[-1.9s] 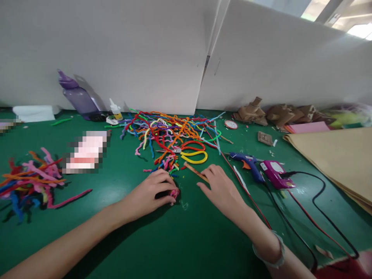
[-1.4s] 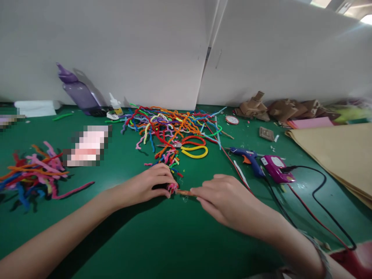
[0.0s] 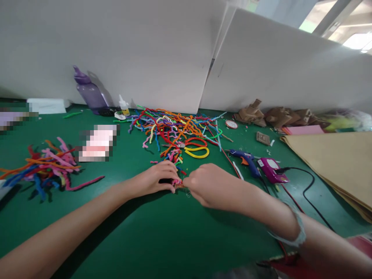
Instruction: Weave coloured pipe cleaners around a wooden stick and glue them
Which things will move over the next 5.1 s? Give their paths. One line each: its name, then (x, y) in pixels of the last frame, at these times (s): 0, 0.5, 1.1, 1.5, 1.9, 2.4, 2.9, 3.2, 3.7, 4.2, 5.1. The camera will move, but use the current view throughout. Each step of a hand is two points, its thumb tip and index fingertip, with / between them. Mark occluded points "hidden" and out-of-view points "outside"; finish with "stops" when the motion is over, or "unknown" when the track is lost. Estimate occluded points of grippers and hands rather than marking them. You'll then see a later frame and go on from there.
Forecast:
wooden stick: (182, 186) (187, 183) (189, 191) (183, 191) (186, 192) (191, 166) (187, 174) (188, 174) (197, 163) (190, 177) (197, 171)
small woven multicoloured pipe cleaner piece: (177, 184) (176, 184) (176, 185) (175, 185) (176, 185) (177, 182) (177, 178) (181, 179) (183, 177) (181, 182) (177, 179)
left hand: (176, 193)/(181, 186) (177, 190)/(182, 185) (173, 192)/(182, 183) (174, 187)/(182, 183) (173, 195)/(182, 182) (177, 188)/(183, 178) (182, 188)/(180, 175) (182, 185)/(184, 177) (180, 181)/(184, 175) (182, 182)/(186, 180) (178, 182)/(183, 180)
right hand: (195, 189)/(195, 192) (197, 183)/(196, 185) (202, 193)/(201, 195) (194, 196)/(192, 196) (200, 194)/(195, 196) (193, 173)/(192, 167) (182, 183)/(190, 188) (184, 184)/(190, 190) (187, 178)/(186, 171) (187, 183)/(183, 182) (208, 174)/(205, 177)

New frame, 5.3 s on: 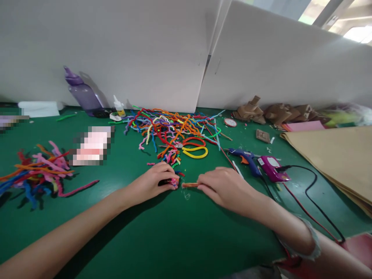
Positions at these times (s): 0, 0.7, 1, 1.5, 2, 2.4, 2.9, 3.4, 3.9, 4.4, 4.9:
wooden stick: (192, 185) (188, 180) (183, 187) (186, 178) (181, 181) (179, 181) (187, 191) (198, 205) (176, 163) (207, 161) (187, 175)
small woven multicoloured pipe cleaner piece: (174, 182) (174, 182) (174, 181) (174, 183) (174, 184) (173, 183) (172, 179) (169, 168) (172, 178) (171, 187) (171, 187)
left hand: (175, 187)/(181, 183) (176, 187)/(181, 183) (175, 187)/(180, 183) (176, 187)/(180, 182) (176, 187)/(180, 182) (176, 187)/(179, 182) (175, 183)/(177, 173) (169, 171)/(171, 163) (171, 178)/(171, 170) (173, 188)/(173, 186) (169, 187)/(172, 187)
right hand: (199, 186)/(202, 189) (194, 182)/(197, 183) (190, 189)/(191, 190) (191, 175)/(196, 177) (190, 173)/(193, 176) (184, 175)/(185, 176) unknown

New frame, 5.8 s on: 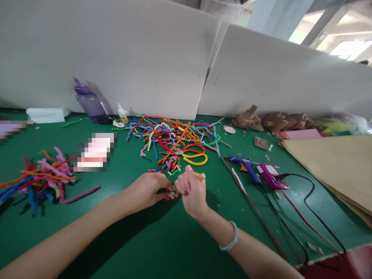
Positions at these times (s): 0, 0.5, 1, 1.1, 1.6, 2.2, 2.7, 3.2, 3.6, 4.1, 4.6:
wooden stick: (196, 179) (194, 179) (202, 179) (202, 179) (199, 179) (190, 176) (192, 174) (193, 175) (196, 175) (186, 183) (189, 183)
small woven multicoloured pipe cleaner piece: (170, 195) (171, 194) (171, 196) (170, 195) (171, 192) (171, 178) (173, 177) (172, 182) (175, 173) (176, 177) (175, 179)
left hand: (170, 194)/(172, 196) (170, 193)/(171, 196) (172, 198)/(179, 198) (172, 203)/(180, 193) (172, 197)/(176, 192) (171, 182)/(174, 177) (170, 177)/(172, 174) (171, 180)/(172, 181) (171, 179)/(172, 178) (174, 177)/(177, 168) (171, 179)/(177, 174)
right hand: (186, 166)/(192, 190) (184, 166)/(191, 190) (201, 159)/(205, 185) (200, 160)/(204, 186) (195, 162)/(200, 187) (176, 180)/(175, 174) (179, 177)/(176, 176) (176, 178)/(176, 181) (178, 176)/(174, 170) (176, 182)/(173, 174) (176, 183)/(174, 183)

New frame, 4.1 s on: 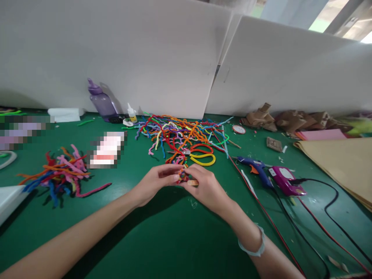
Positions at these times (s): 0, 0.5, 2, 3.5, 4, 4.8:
wooden stick: (193, 183) (196, 184) (202, 178) (199, 178) (205, 173) (198, 174)
small woven multicoloured pipe cleaner piece: (183, 177) (182, 179) (183, 177) (179, 180) (178, 183) (177, 187)
left hand: (181, 177)/(184, 168) (178, 179)/(184, 173) (178, 183)/(180, 164) (180, 183)/(186, 171) (180, 186)/(185, 177) (178, 190)/(183, 185)
right hand: (183, 182)/(180, 174) (183, 183)/(181, 183) (180, 187)/(183, 172) (182, 181)/(183, 183) (204, 157)/(195, 170) (193, 158)/(190, 177)

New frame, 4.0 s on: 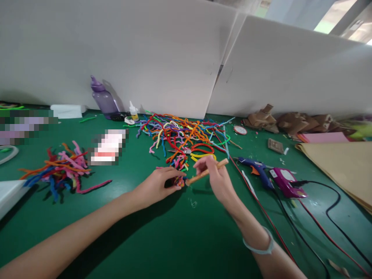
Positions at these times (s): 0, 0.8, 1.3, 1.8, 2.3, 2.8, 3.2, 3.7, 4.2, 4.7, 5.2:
wooden stick: (206, 172) (199, 173) (199, 175) (199, 176) (212, 164) (198, 188) (194, 190) (201, 175) (195, 173) (200, 170) (200, 173)
small woven multicoloured pipe cleaner piece: (179, 182) (178, 186) (177, 186) (176, 185) (173, 177) (174, 178) (174, 180) (175, 188) (174, 187) (174, 187) (177, 185)
left hand: (181, 185)/(186, 176) (179, 189)/(184, 184) (178, 189)/(183, 183) (178, 189)/(181, 180) (174, 177)/(181, 166) (176, 184)/(177, 173) (174, 185)/(180, 169) (175, 189)/(179, 185) (176, 189)/(177, 187) (175, 188)/(177, 186) (174, 187)/(178, 182)
right hand: (206, 156)/(196, 169) (195, 157)/(191, 176) (195, 161)/(190, 179) (197, 161)/(191, 178) (204, 156)/(197, 159) (183, 181)/(177, 179) (181, 186)/(177, 179) (191, 165)/(190, 182) (188, 162)/(186, 179) (191, 162)/(188, 177) (192, 163)/(188, 177)

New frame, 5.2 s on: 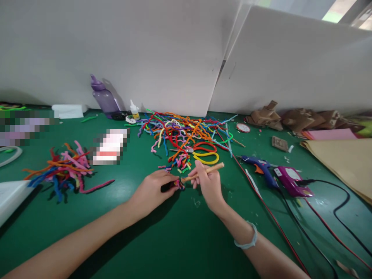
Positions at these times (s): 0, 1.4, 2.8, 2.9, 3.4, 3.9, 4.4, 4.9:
wooden stick: (203, 173) (216, 170) (202, 175) (207, 172) (218, 167) (207, 172) (208, 183) (205, 188)
left hand: (177, 187)/(180, 181) (182, 202)/(186, 180) (182, 200)/(182, 190) (182, 200)/(183, 189) (179, 196)/(187, 188) (183, 191)/(183, 185) (181, 189)/(183, 190) (182, 188)/(182, 191)
right hand: (195, 162)/(190, 177) (209, 158)/(202, 172) (194, 163)/(191, 179) (196, 163)/(191, 178) (209, 157)/(202, 172) (199, 162)/(195, 177) (196, 170)/(191, 186) (195, 177)/(188, 189)

